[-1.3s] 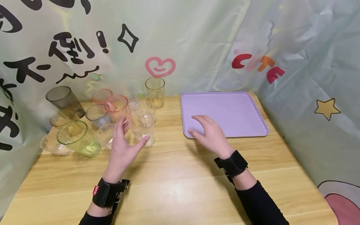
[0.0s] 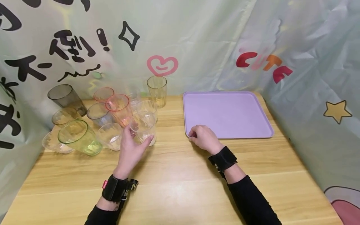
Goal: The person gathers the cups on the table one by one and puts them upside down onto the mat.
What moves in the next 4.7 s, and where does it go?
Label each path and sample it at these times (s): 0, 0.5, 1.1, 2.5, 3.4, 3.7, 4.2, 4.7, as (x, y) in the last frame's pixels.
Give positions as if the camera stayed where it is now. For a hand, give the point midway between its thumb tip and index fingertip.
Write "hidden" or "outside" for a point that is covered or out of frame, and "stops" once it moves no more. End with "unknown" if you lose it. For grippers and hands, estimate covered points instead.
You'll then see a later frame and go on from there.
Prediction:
tall clear cup: (145, 128) (149, 124) (159, 119) (193, 105) (249, 87) (252, 84) (250, 88) (249, 88)
left hand: (146, 131) (149, 126) (156, 120) (190, 123) (195, 138) stops
right hand: (193, 139) (192, 138) (181, 126) (207, 105) (258, 74) (261, 72) (259, 75) (258, 75)

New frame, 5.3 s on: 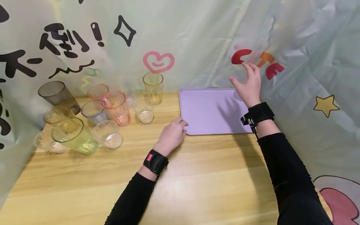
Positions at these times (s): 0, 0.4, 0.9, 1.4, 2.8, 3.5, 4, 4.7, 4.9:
short clear cup: (144, 109) (144, 109) (144, 109) (145, 109) (149, 109) (168, 107) (178, 109) (193, 101) (204, 97)
left hand: (189, 128) (175, 115) (149, 108) (145, 113) (152, 108) (168, 104) (177, 108) (189, 115) (190, 122)
right hand: (241, 69) (225, 85) (198, 114) (190, 130) (187, 127) (187, 110) (185, 112) (203, 100) (213, 95)

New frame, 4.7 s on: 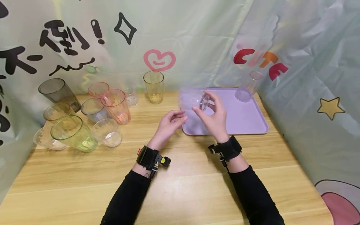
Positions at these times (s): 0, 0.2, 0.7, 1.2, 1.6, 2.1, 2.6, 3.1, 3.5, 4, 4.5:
short clear cup: (193, 101) (204, 97) (236, 94) (254, 98) (253, 103) (251, 105) (250, 105) (254, 103) stops
left hand: (189, 115) (190, 122) (195, 134) (195, 135) (195, 135) (194, 134) (194, 134) (192, 133) (183, 124) (166, 104) (154, 90)
right hand: (203, 100) (214, 95) (244, 88) (260, 89) (258, 93) (257, 95) (258, 91) (232, 92) (205, 107) (189, 130) unknown

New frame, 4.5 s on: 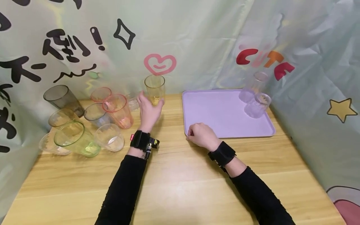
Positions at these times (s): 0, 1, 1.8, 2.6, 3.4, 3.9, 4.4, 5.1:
tall amber cup: (155, 90) (155, 91) (159, 98) (170, 107) (181, 109) (197, 101) (222, 93) (246, 109)
left hand: (155, 94) (156, 88) (157, 96) (166, 104) (173, 103) (186, 111) (196, 131) (196, 138)

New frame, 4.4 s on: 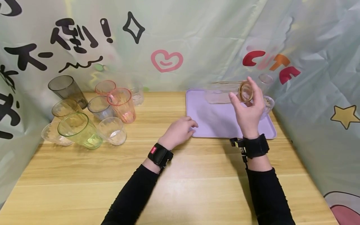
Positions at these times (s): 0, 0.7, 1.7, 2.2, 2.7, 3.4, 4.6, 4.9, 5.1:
tall amber cup: (229, 92) (250, 110) (270, 118) (271, 121) (270, 121) (275, 122) stops
left hand: (199, 129) (199, 136) (199, 136) (199, 136) (199, 136) (181, 108) (121, 104) stops
right hand: (243, 86) (258, 91) (276, 103) (279, 106) (282, 99) (240, 96) (194, 136) stops

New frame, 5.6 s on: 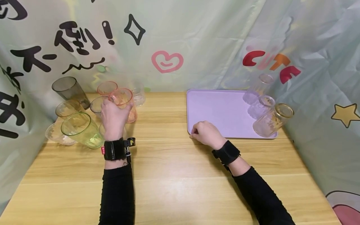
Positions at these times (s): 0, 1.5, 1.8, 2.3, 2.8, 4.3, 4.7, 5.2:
tall pink cup: (124, 105) (154, 94) (169, 98) (178, 104) (183, 104) (236, 82) (237, 87) (238, 89)
left hand: (123, 101) (145, 91) (159, 96) (171, 100) (175, 101) (198, 134) stops
right hand: (195, 136) (191, 113) (193, 109) (191, 112) (193, 111) (245, 70) (247, 72) (247, 75)

